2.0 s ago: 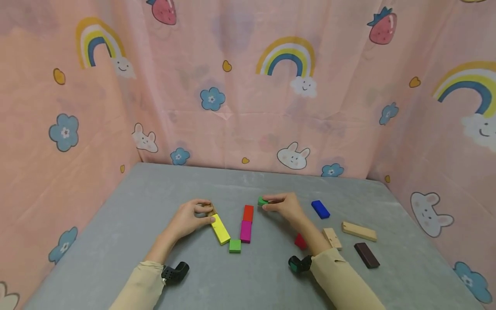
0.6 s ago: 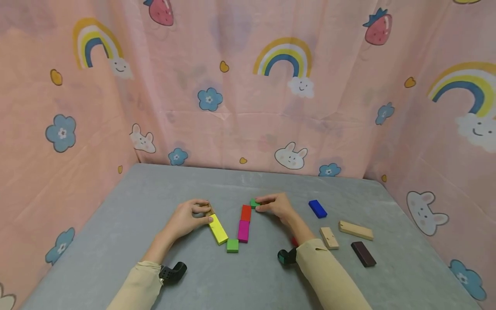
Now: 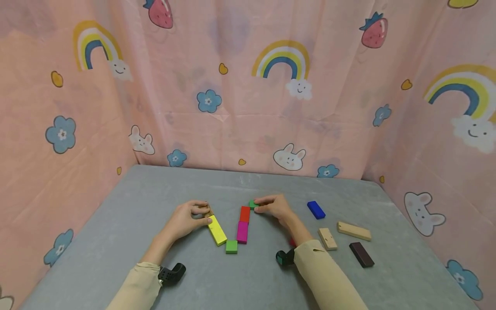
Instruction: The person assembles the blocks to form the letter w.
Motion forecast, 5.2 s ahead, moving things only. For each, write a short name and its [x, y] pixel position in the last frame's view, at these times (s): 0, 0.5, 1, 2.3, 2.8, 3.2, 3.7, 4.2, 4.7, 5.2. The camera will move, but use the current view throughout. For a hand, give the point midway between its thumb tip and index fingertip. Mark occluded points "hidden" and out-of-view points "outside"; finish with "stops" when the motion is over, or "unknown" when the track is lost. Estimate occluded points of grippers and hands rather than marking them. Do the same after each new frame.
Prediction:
short natural wood block: [328, 239] [328, 239] hidden [327, 238] [327, 239] [326, 233] [315, 233] [290, 224] [270, 218] [267, 216]
right hand: [262, 205] [261, 205] [270, 202] [333, 240] [334, 241] [332, 235] [320, 235] [296, 227] [276, 222] [273, 219]

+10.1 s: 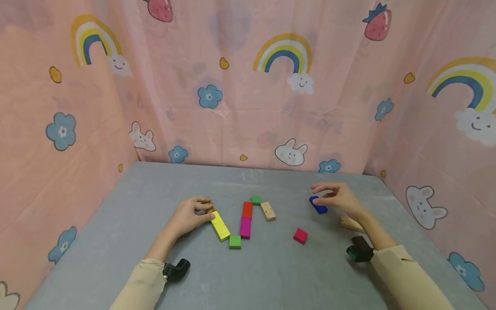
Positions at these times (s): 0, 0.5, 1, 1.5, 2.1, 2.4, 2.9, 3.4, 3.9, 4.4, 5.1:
blue rectangular block: [319, 205] [319, 205] [319, 205] [318, 204] [318, 204] [318, 204] [318, 204] [317, 204] [302, 203] [291, 217] [283, 226]
right hand: [319, 197] [335, 197] [330, 204] [324, 208] [326, 208] [326, 209] [326, 208] [324, 207] [308, 208] [298, 221] [289, 231]

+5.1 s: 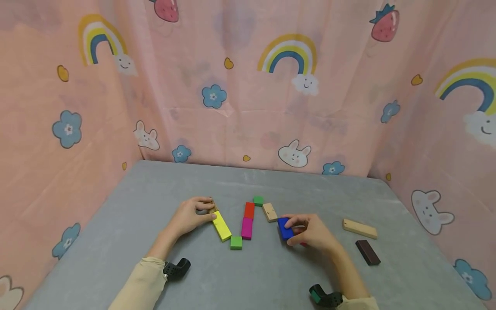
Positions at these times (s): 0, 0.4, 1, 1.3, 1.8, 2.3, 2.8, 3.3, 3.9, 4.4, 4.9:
right hand: [291, 233] [289, 236] [286, 235] [286, 235] [285, 234] [290, 230] [309, 229] [310, 230] [310, 242] [310, 240] [307, 238]

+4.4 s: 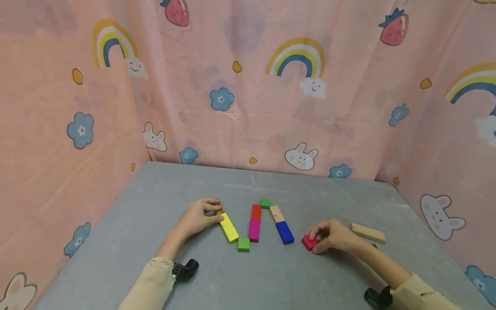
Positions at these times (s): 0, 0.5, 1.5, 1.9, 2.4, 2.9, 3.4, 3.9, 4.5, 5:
small red square block: [309, 242] [309, 241] [302, 246] stops
right hand: [317, 244] [315, 241] [310, 248] [307, 248] [304, 247] [305, 243] [310, 234] [327, 227] [377, 227] [371, 232]

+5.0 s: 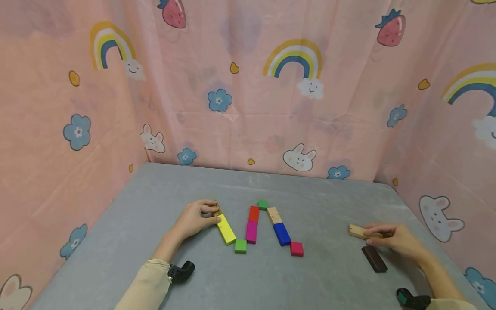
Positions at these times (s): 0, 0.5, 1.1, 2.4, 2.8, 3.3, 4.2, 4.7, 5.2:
long natural wood block: [364, 233] [362, 234] [363, 236] [349, 231] [349, 229] [337, 222] [312, 231] stops
right hand: [369, 233] [366, 233] [375, 242] [356, 237] [356, 234] [340, 220] [314, 227] [312, 233] [312, 235]

